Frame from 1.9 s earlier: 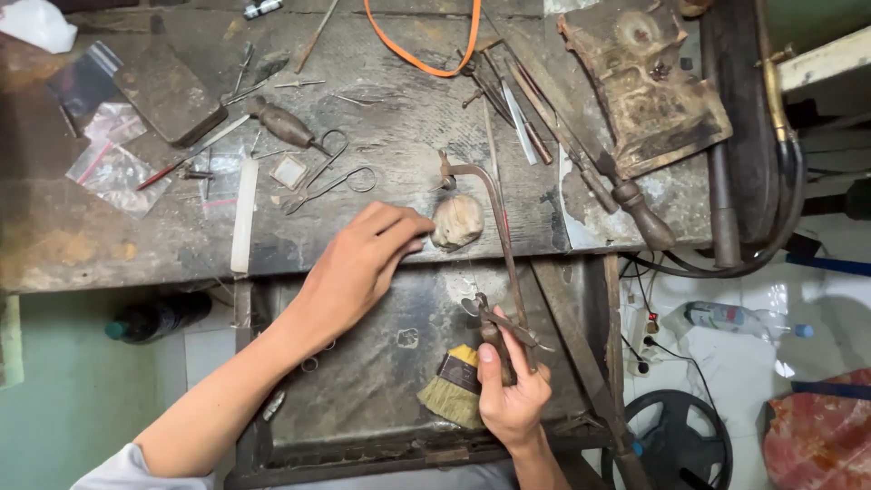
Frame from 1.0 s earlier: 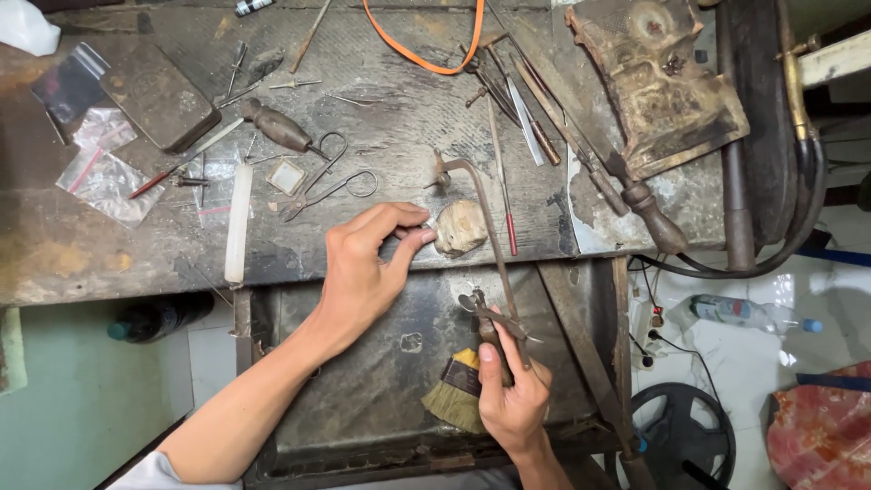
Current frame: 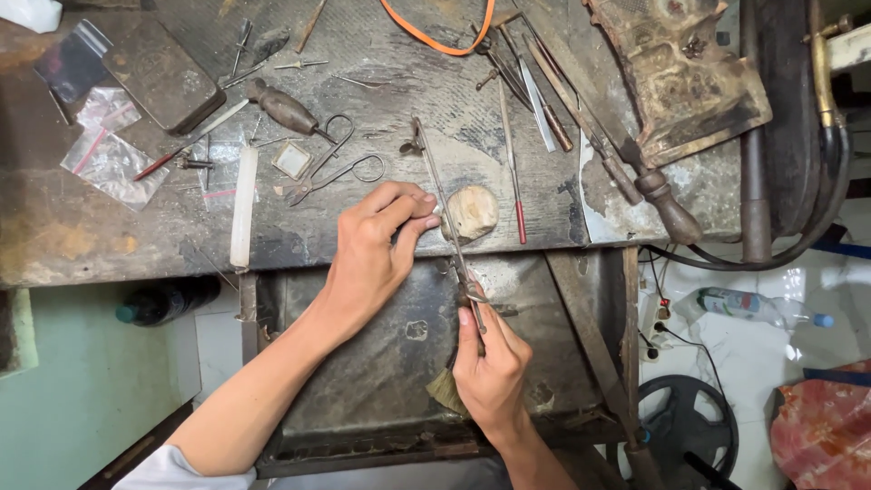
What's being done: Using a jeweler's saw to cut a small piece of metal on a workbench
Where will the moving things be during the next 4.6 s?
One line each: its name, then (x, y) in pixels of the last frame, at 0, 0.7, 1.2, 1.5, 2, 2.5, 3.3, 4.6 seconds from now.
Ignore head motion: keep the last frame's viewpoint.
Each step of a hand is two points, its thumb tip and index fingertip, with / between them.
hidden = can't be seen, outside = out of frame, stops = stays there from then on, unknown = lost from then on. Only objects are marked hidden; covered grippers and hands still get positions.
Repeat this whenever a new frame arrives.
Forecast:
jeweler's saw: (452, 229) (470, 224) (467, 233) (467, 233) (468, 229) (463, 218) (499, 203) (487, 236)
left hand: (432, 213)/(433, 209) (431, 213)/(431, 209) (432, 215)/(428, 219) stops
right hand: (461, 315)/(471, 292) (470, 314)/(476, 291) (471, 320)/(475, 296) (469, 320)/(473, 295) (467, 318)/(474, 290) (468, 309)/(471, 278) (473, 299)/(474, 262) (480, 327)/(483, 296)

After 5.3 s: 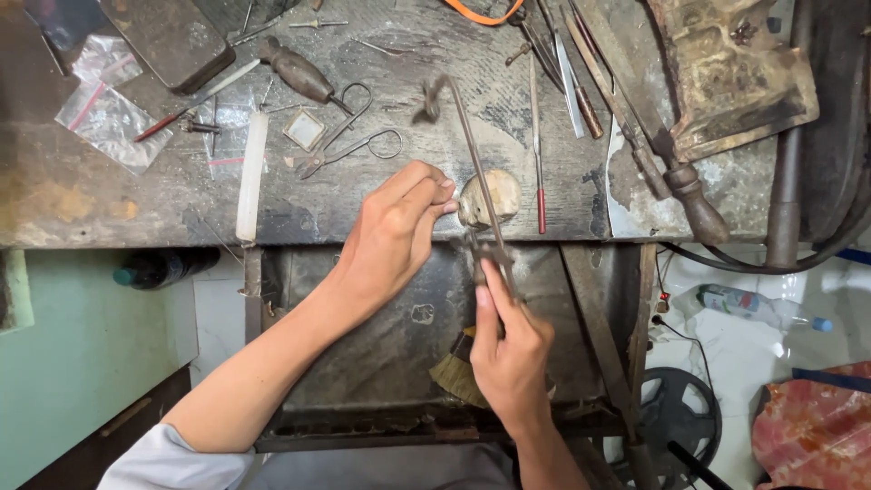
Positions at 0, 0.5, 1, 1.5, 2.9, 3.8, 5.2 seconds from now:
jeweler's saw: (487, 199) (493, 230) (489, 225) (493, 227) (481, 205) (487, 229) (489, 230)
right hand: (481, 297)/(485, 264) (488, 325)/(495, 293) (486, 320)/(494, 288) (492, 320)/(497, 292) (481, 302)/(487, 270) (486, 319)/(492, 290) (486, 324)/(494, 293)

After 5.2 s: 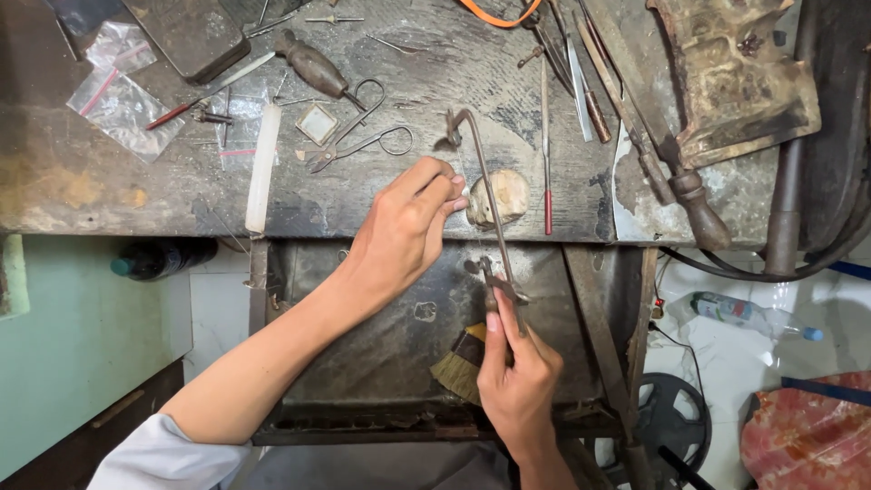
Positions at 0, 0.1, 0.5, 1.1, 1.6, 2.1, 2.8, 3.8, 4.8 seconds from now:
jeweler's saw: (497, 229) (501, 242) (503, 243) (489, 197) (500, 232) (505, 236) (500, 223) (494, 208) (502, 233)
right hand: (491, 322)/(500, 291) (496, 333)/(504, 304) (499, 335)/(507, 305) (484, 293)/(493, 260) (492, 324)/(501, 292) (500, 334)/(508, 303) (495, 316)/(502, 289) (490, 303)/(498, 272) (499, 329)/(507, 295)

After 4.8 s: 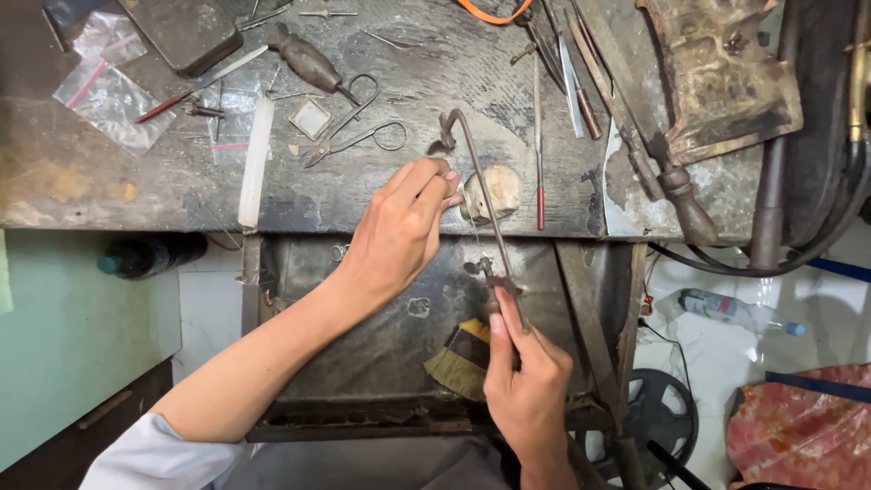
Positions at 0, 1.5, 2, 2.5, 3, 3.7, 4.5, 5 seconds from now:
jeweler's saw: (495, 229) (492, 220) (479, 224) (482, 228) (470, 193) (492, 219) (481, 223) (485, 226)
right hand: (493, 324)/(500, 290) (489, 311)/(496, 284) (478, 317)/(488, 292) (487, 318)/(492, 293) (477, 289)/(484, 263) (491, 315)/(499, 289) (484, 318)/(491, 291) (485, 320)/(492, 292)

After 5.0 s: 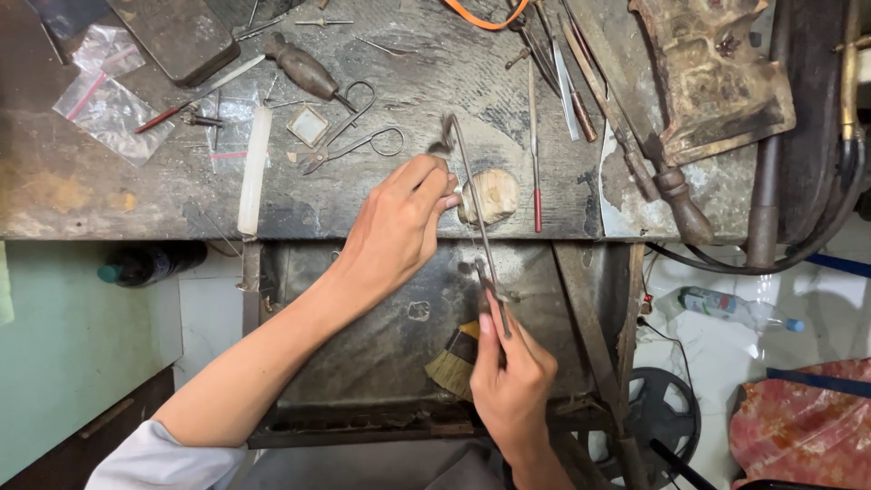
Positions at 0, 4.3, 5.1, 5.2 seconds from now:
jeweler's saw: (482, 229) (621, 234) (608, 257) (621, 253)
small silver ring: (457, 191) (447, 170) stops
left hand: (445, 193)/(441, 198) outside (429, 327)/(458, 304) (439, 325)/(445, 301)
right hand: (484, 322)/(490, 294) (567, 316)/(573, 292) (550, 344)/(569, 313) (553, 343)/(571, 315)

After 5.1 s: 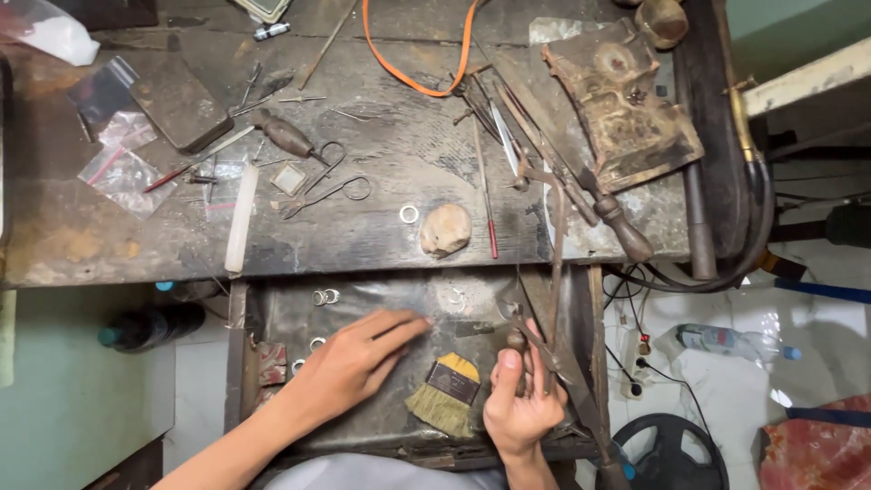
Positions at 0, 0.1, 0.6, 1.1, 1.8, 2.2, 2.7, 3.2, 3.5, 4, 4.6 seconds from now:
jeweler's saw: (557, 269) (567, 265) (551, 260) (518, 273) (441, 306) (510, 289) (531, 260) (467, 254) (444, 246) (440, 244) (444, 252)
small silver ring: (408, 214) (408, 214) (408, 214) (408, 214) (408, 214) (408, 214) (424, 220) (421, 232) stops
white wax candle stick: (241, 218) (241, 218) (241, 218) (296, 256) (336, 277) (218, 202) stops
left hand: (404, 349)/(428, 325) (412, 345)/(416, 322) (272, 237)/(241, 221) (282, 291)/(288, 265) (320, 300)/(333, 268) (297, 232)/(280, 210) (422, 223)/(424, 211) (419, 236)/(418, 226) (417, 234)/(417, 221) (417, 236)/(415, 238) (415, 232)/(409, 243)
right hand: (514, 354)/(530, 325) (517, 353)/(533, 327) (508, 351)/(531, 326) (484, 376)/(483, 351) (451, 399)/(460, 367) (486, 387)/(491, 363) (490, 374)/(521, 325) (469, 342)/(474, 319) (458, 331)/(467, 310) (451, 331)/(456, 321) (454, 340)/(457, 324)

